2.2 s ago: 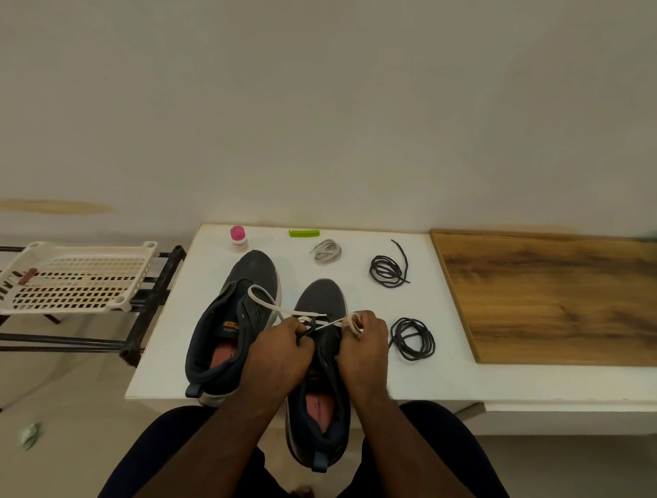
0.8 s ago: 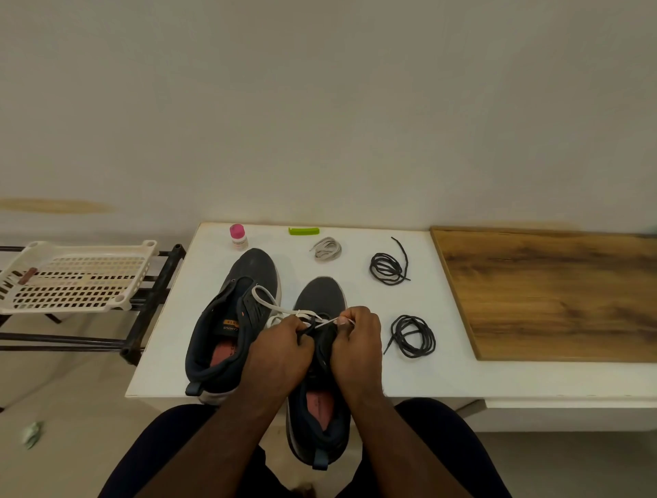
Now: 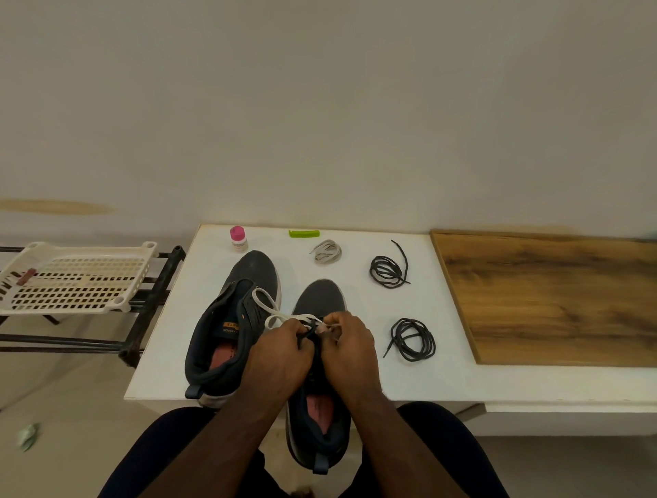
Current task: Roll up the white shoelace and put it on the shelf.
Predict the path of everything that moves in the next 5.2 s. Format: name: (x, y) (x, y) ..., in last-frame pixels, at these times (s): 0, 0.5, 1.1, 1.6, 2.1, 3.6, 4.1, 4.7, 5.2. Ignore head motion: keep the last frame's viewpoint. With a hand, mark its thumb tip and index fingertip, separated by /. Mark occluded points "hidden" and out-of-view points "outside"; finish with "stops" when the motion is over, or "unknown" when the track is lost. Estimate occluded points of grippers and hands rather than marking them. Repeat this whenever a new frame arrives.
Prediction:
white shoelace: (293, 317) (288, 318) (290, 319) (322, 323) (324, 323) (351, 316) (349, 323) (351, 321) (365, 306)
left hand: (303, 335)/(306, 336) (302, 334)/(305, 336) (302, 335)/(306, 332) (301, 334)/(305, 334) (300, 335)/(304, 332) (341, 352)/(341, 338) stops
right hand: (327, 328)/(320, 324) (322, 332)/(313, 328) (322, 332)/(316, 319) (348, 320)/(344, 317) (355, 319)/(345, 323) (371, 307)/(359, 303) (353, 320)/(347, 320) (349, 318)/(346, 323) (367, 299)/(357, 302)

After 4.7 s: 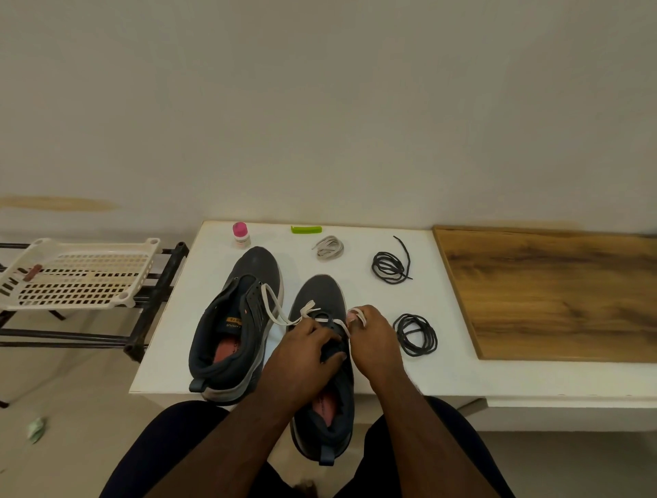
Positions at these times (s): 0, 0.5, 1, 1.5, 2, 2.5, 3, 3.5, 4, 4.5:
white shoelace: (353, 316) (367, 301) (356, 307) (372, 310) (375, 300) (365, 305) (357, 325) (377, 309) (355, 323) (358, 322)
left hand: (343, 349)/(342, 331) (344, 351)/(340, 331) (343, 351)/(343, 333) (345, 351)/(342, 331) (346, 351)/(342, 330) (344, 351)/(342, 332) (344, 351)/(343, 332) (345, 351)/(342, 331) (343, 353)/(344, 333) (341, 325)/(344, 331)
right hand: (352, 313)/(349, 318) (370, 294)/(360, 297) (350, 306)/(350, 313) (363, 301)/(361, 303) (369, 292)/(361, 296) (358, 295)/(351, 302) (346, 318)/(347, 325) (382, 289)/(372, 297) (349, 314)/(353, 332) (354, 301)/(348, 308)

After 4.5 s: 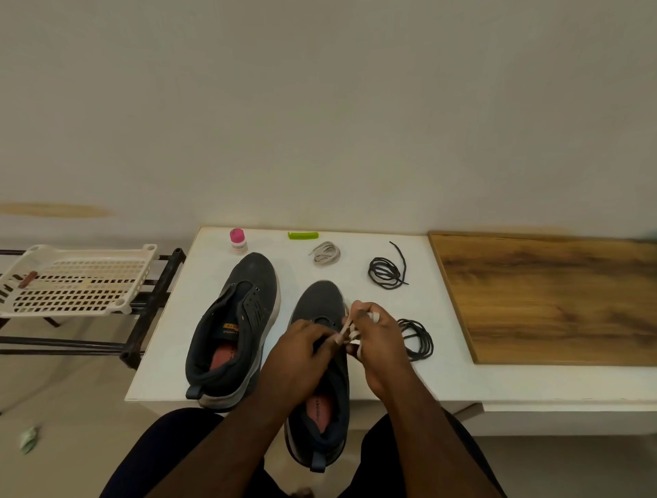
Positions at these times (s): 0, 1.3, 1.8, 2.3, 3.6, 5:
white shoelace: (354, 328) (329, 316) (334, 324) (345, 304) (326, 329) (362, 314)
left hand: (337, 331)/(341, 337) (310, 318)/(319, 319) (320, 323)/(320, 329) (324, 323)/(331, 331) (315, 313)/(319, 315) (331, 327)/(337, 330)
right hand: (350, 307)/(344, 314) (318, 329)/(306, 336) (337, 318)/(327, 324) (357, 291)/(337, 290) (329, 320)/(316, 343) (373, 287)/(361, 286)

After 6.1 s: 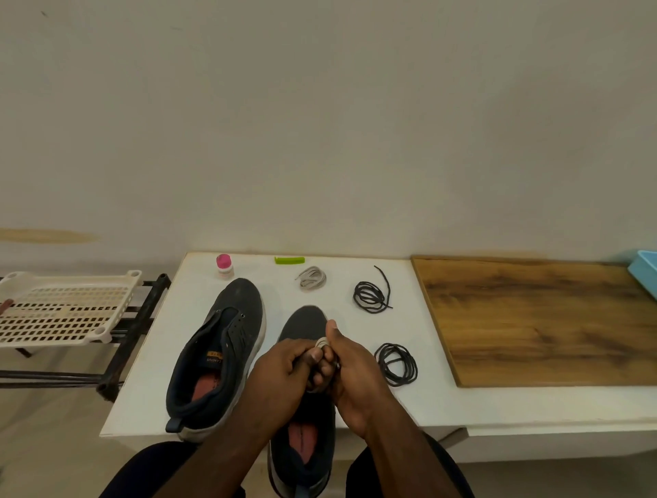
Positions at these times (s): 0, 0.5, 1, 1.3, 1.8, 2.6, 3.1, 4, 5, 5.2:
white shoelace: (321, 349) (310, 354) (310, 345) (309, 316) (307, 273) (318, 280) (321, 283) (318, 272) (215, 301) (190, 296)
coiled white shoelace: (312, 277) (312, 277) (312, 277) (312, 277) (313, 284) (315, 292) (319, 292) (315, 284) (212, 315) (188, 310)
left hand: (318, 346)/(332, 355) (301, 337)/(310, 340) (303, 329)/(311, 335) (300, 297)/(306, 304) (300, 261)/(299, 268) (311, 277)/(310, 281) (312, 278)/(310, 278) (309, 263)/(311, 268) (203, 289)/(215, 282) (173, 287)/(188, 279)
right hand: (327, 323)/(328, 360) (323, 338)/(313, 329) (315, 342)/(311, 324) (317, 313)/(312, 302) (315, 276)/(312, 269) (327, 280)/(325, 286) (331, 281)/(329, 290) (320, 275)/(321, 261) (217, 291)/(214, 290) (193, 287)/(193, 283)

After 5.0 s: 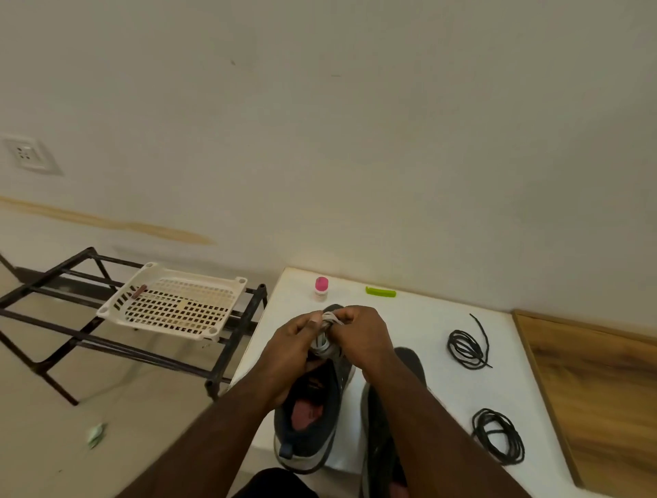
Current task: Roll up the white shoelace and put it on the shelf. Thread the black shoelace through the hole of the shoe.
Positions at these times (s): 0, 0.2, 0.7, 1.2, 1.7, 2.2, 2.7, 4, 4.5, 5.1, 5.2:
white shoelace: (325, 331) (303, 321) (232, 306) (219, 298) stops
coiled white shoelace: (322, 345) (300, 334) (228, 315) (218, 304) stops
black shoelace: (499, 436) (499, 436) (499, 436) (499, 436) (499, 436) (499, 436) (483, 414) (423, 405) (415, 403) (406, 387) (405, 388)
dark grey sneaker: (382, 436) (382, 436) (382, 436) (382, 436) (382, 436) (382, 436) (386, 439) (402, 429) stops
left hand: (320, 319)/(329, 312) (292, 311)/(304, 305) (223, 302)/(229, 295) (217, 288)/(218, 287) (223, 285)/(214, 272) (358, 358)/(359, 339) (398, 418)/(398, 391) (424, 397)/(432, 402) (390, 383)/(399, 383) (391, 364)/(397, 362) (389, 363)/(394, 362)
right hand: (328, 321)/(324, 319) (305, 312)/(304, 307) (230, 305)/(241, 289) (232, 308)/(244, 290) (242, 316)/(247, 300) (394, 371)/(397, 344) (490, 446)/(480, 433) (462, 399)/(461, 380) (483, 404)/(485, 384) (452, 403)/(463, 376) (454, 396)/(462, 371)

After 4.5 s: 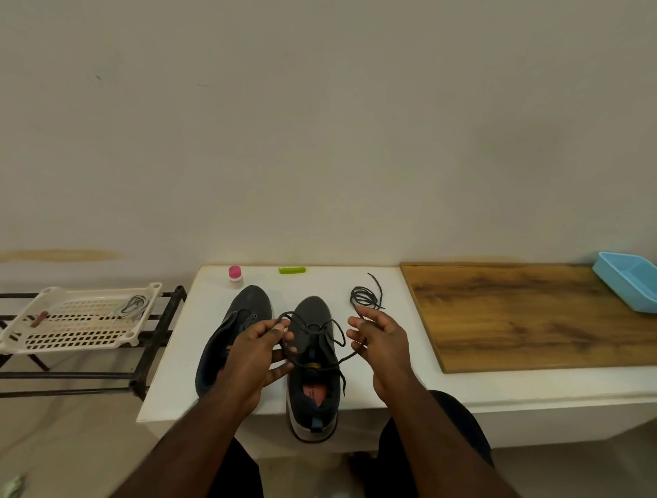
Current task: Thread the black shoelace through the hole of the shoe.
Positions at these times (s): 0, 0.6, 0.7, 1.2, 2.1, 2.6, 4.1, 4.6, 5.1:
black shoelace: (319, 344) (316, 335) (315, 335) (305, 333) (308, 338) (318, 348) (345, 302) (383, 316) (381, 315)
left hand: (284, 324)/(292, 323) (285, 311)/(291, 310) (284, 311)/(290, 311) (293, 316)/(300, 317) (295, 313)/(306, 311) (291, 308)/(302, 305) (297, 318)/(302, 307) (302, 323)/(304, 319) (305, 330)/(312, 323)
right hand: (357, 323)/(358, 309) (342, 333)/(352, 313) (343, 327)/(351, 310) (318, 327)/(318, 307) (317, 330)/(328, 282) (337, 333)/(330, 318) (343, 315)/(347, 281) (323, 320)/(319, 298) (344, 329)/(338, 328)

